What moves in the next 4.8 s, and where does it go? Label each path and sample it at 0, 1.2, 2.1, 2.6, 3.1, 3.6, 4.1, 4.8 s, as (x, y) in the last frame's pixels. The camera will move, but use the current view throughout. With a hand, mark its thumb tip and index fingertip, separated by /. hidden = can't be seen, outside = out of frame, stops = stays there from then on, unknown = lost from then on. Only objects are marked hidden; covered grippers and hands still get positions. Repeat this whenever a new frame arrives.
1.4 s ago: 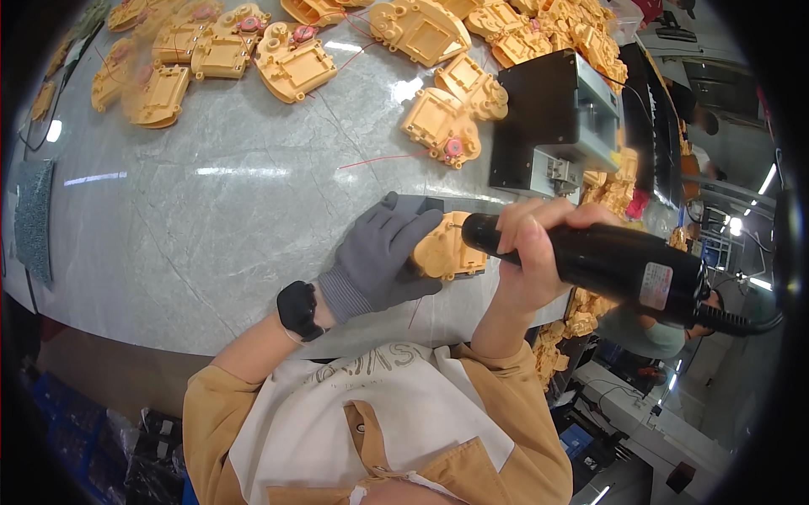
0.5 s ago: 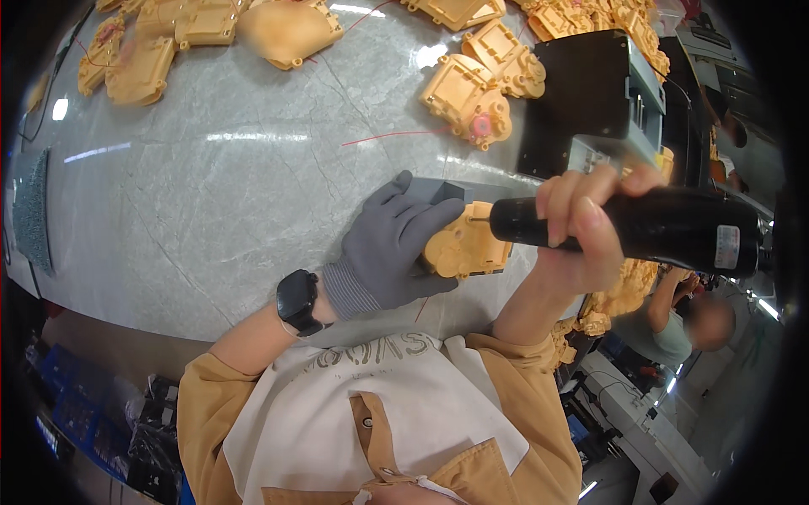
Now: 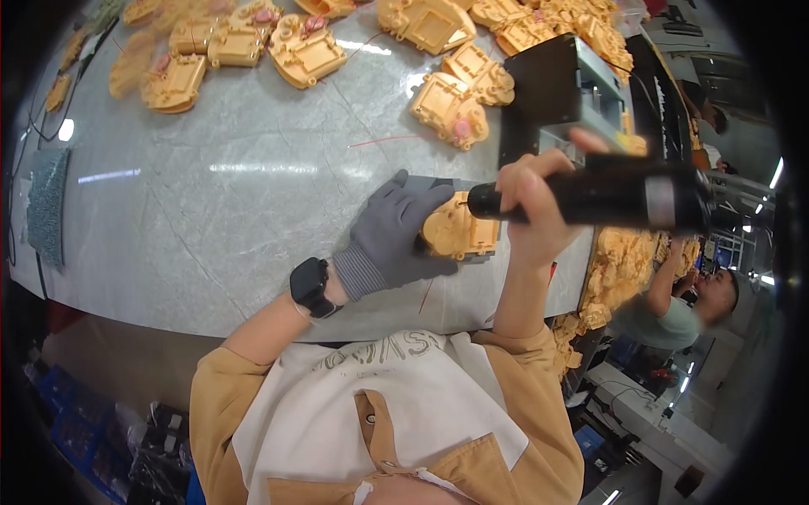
black electric screwdriver: (594, 198) (610, 317) (601, 326) (603, 321) (607, 311) (641, 301) (670, 212) (619, 286)
orange plastic gearbox housing: (449, 110) (446, 93) (491, 238) (492, 249) (489, 248) (491, 238) (465, 230) (465, 209)
left hand: (449, 263)/(449, 189) (479, 147)/(493, 119) (453, 265)/(495, 219) (458, 283)/(503, 232) (448, 268)/(503, 226) (445, 249)/(502, 214) (442, 255)/(480, 187) (432, 242)/(449, 180)
right hand: (530, 177)/(585, 137) (616, 310)/(643, 286) (605, 318)/(621, 297) (606, 312)/(624, 292) (607, 301)/(631, 282) (644, 277)/(671, 267) (654, 169)/(676, 168) (579, 253)/(631, 236)

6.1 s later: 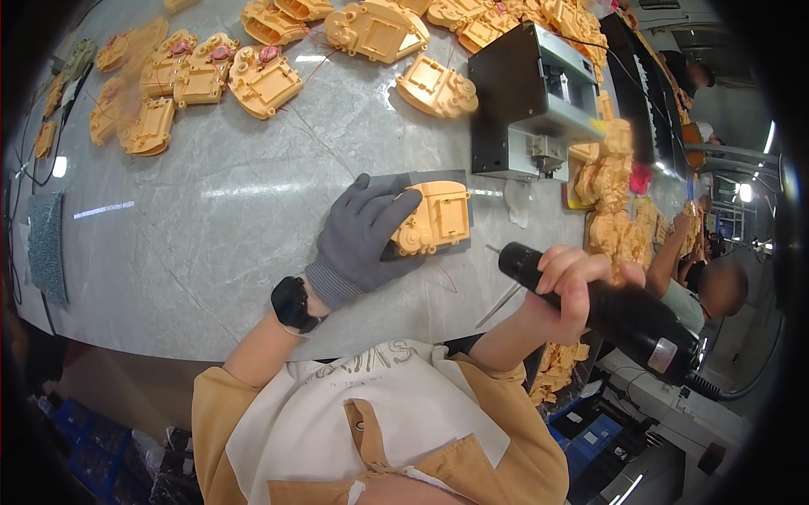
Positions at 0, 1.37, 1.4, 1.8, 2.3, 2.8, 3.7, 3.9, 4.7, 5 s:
black electric screwdriver: (604, 309) (641, 181) (640, 180) (631, 263) (640, 170) (631, 267) (637, 147) (612, 155) (635, 202) (596, 297)
right hand: (580, 277)/(638, 250) (617, 143)/(647, 143) (612, 145)/(643, 144) (609, 220)/(657, 210) (611, 134)/(640, 134) (611, 222)/(649, 218) (595, 123)/(621, 123) (580, 150)/(603, 149) (602, 173)/(629, 168) (526, 271)/(588, 239)

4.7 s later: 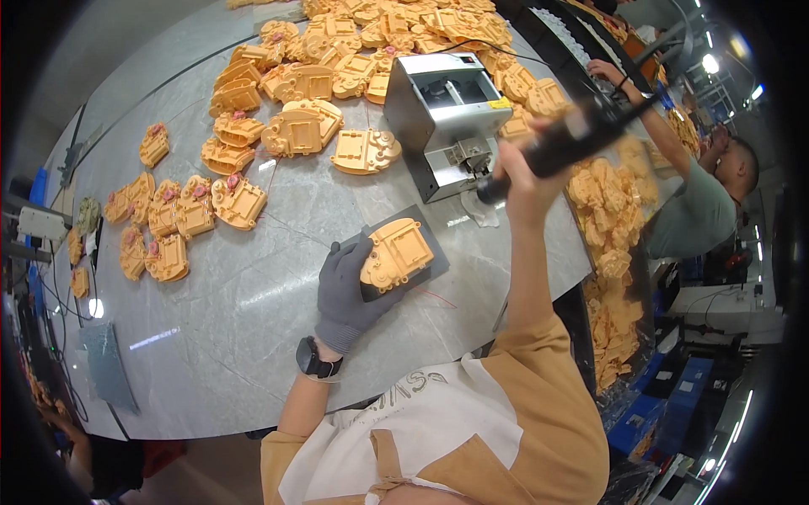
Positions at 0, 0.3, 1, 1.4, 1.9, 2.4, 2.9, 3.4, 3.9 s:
black electric screwdriver: (554, 149) (520, 255) (472, 261) (469, 255) (463, 251) (456, 269) (561, 119) (493, 219) (588, 154)
right hand: (506, 145)/(531, 123) (446, 264)/(488, 211) (421, 266)/(456, 212) (423, 261)/(453, 210) (408, 261)/(441, 215) (381, 284)/(402, 242) (519, 109)/(547, 90) (436, 216)/(478, 166) (551, 126)/(583, 112)

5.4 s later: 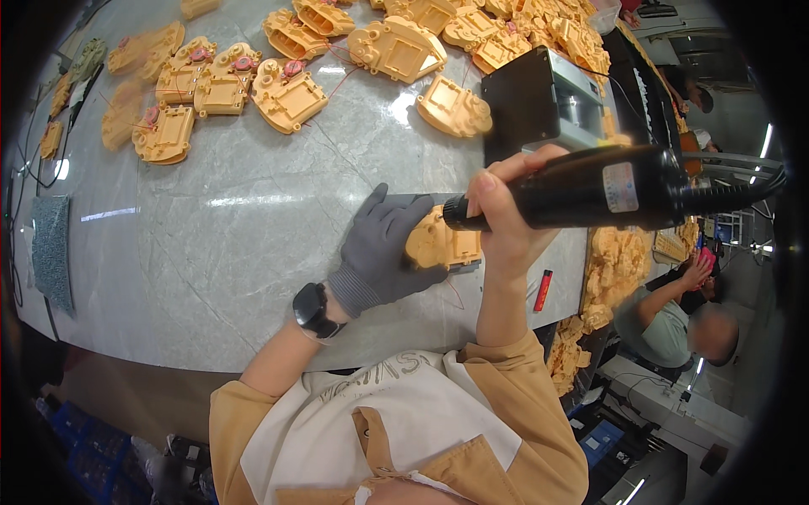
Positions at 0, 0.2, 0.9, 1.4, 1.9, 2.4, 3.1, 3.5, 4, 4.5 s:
black electric screwdriver: (569, 192) (571, 194) (614, 341) (610, 331) (609, 322) (611, 318) (620, 337) (619, 340) (614, 336) (604, 338)
orange plastic gearbox housing: (442, 240) (445, 242) (550, 274) (550, 274) (550, 274) (550, 274) (550, 274) (550, 274) (456, 243) (457, 252)
left hand: (438, 267)/(432, 200) (441, 266)/(438, 202) (555, 167)/(554, 162) (556, 170)/(551, 164) (551, 167)/(545, 158) (551, 169)/(547, 161) (533, 313)/(524, 302) (511, 311)/(512, 296) (435, 266)/(445, 199) (428, 276)/(440, 194)
right hand: (480, 175)/(521, 151) (479, 180)/(520, 158) (613, 324)/(628, 314) (605, 311)/(619, 304) (604, 302)/(615, 295) (605, 297)/(616, 289) (609, 332)/(628, 303) (610, 342)/(629, 309) (604, 327)/(624, 300) (604, 329)/(622, 305)

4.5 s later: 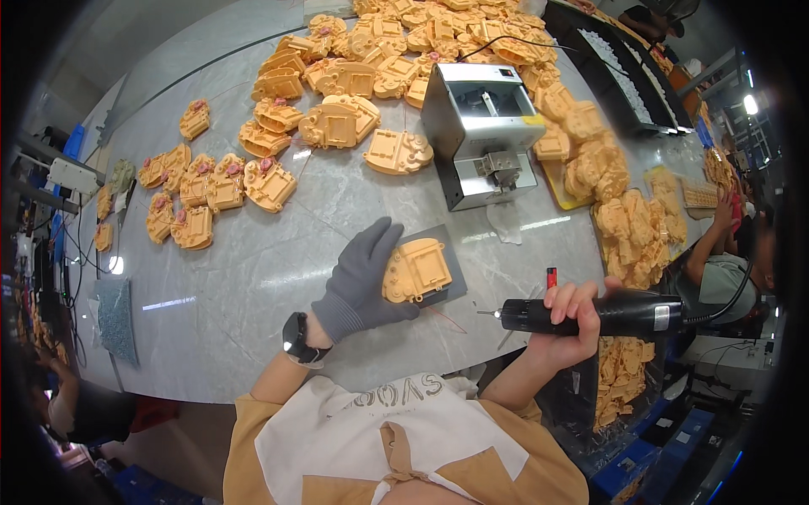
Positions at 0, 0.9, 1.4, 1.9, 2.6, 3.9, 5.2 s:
black electric screwdriver: (597, 316) (547, 268) (544, 261) (599, 309) (595, 323) (595, 320) (537, 326)
orange plastic gearbox housing: (415, 270) (270, 422) hidden hidden hidden hidden hidden
orange plastic gearbox housing: (398, 151) (398, 151) (398, 151) (402, 156) (375, 193) (416, 261) (406, 261)
left hand: (411, 300)/(395, 227) (251, 418)/(255, 412) (158, 344)/(116, 295) (384, 180)/(394, 135) (380, 242)/(381, 170) (443, 303)/(431, 230) (419, 335)/(419, 321)
right hand: (588, 305)/(611, 272) (505, 263)/(529, 240) (508, 263)/(532, 240) (595, 304)/(616, 268) (586, 315)/(608, 279) (593, 316)/(616, 279) (532, 331)/(570, 271)

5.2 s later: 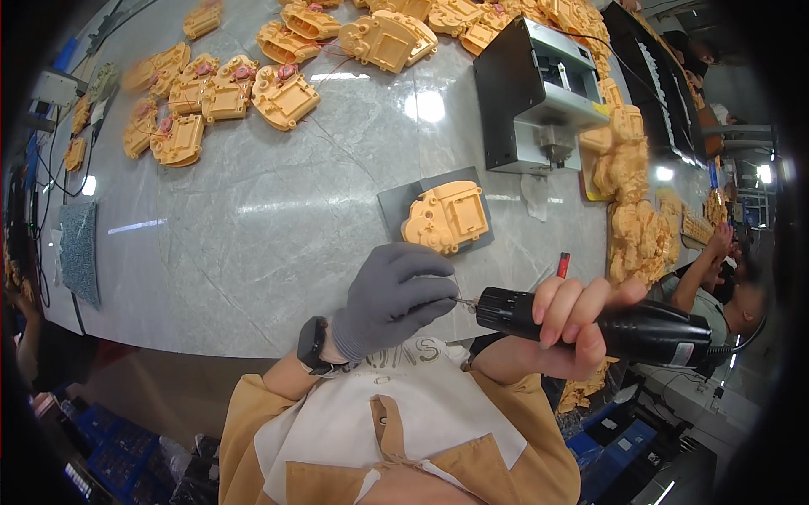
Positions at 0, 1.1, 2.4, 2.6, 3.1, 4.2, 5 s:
black electric screwdriver: (599, 327) (535, 293) (570, 286) (572, 293) (565, 293) (537, 273) (602, 344)
left hand: (444, 304)/(451, 290) (444, 259)/(445, 208) (449, 273)/(443, 260) (449, 273)/(443, 257) (452, 269)/(444, 219) (445, 261)/(443, 209) (437, 297)/(426, 236)
right hand: (595, 332)/(640, 281) (473, 268)/(521, 232) (553, 275)/(598, 234) (564, 284)/(609, 246) (546, 280)/(593, 243) (464, 250)/(522, 224) (586, 321)/(613, 313)

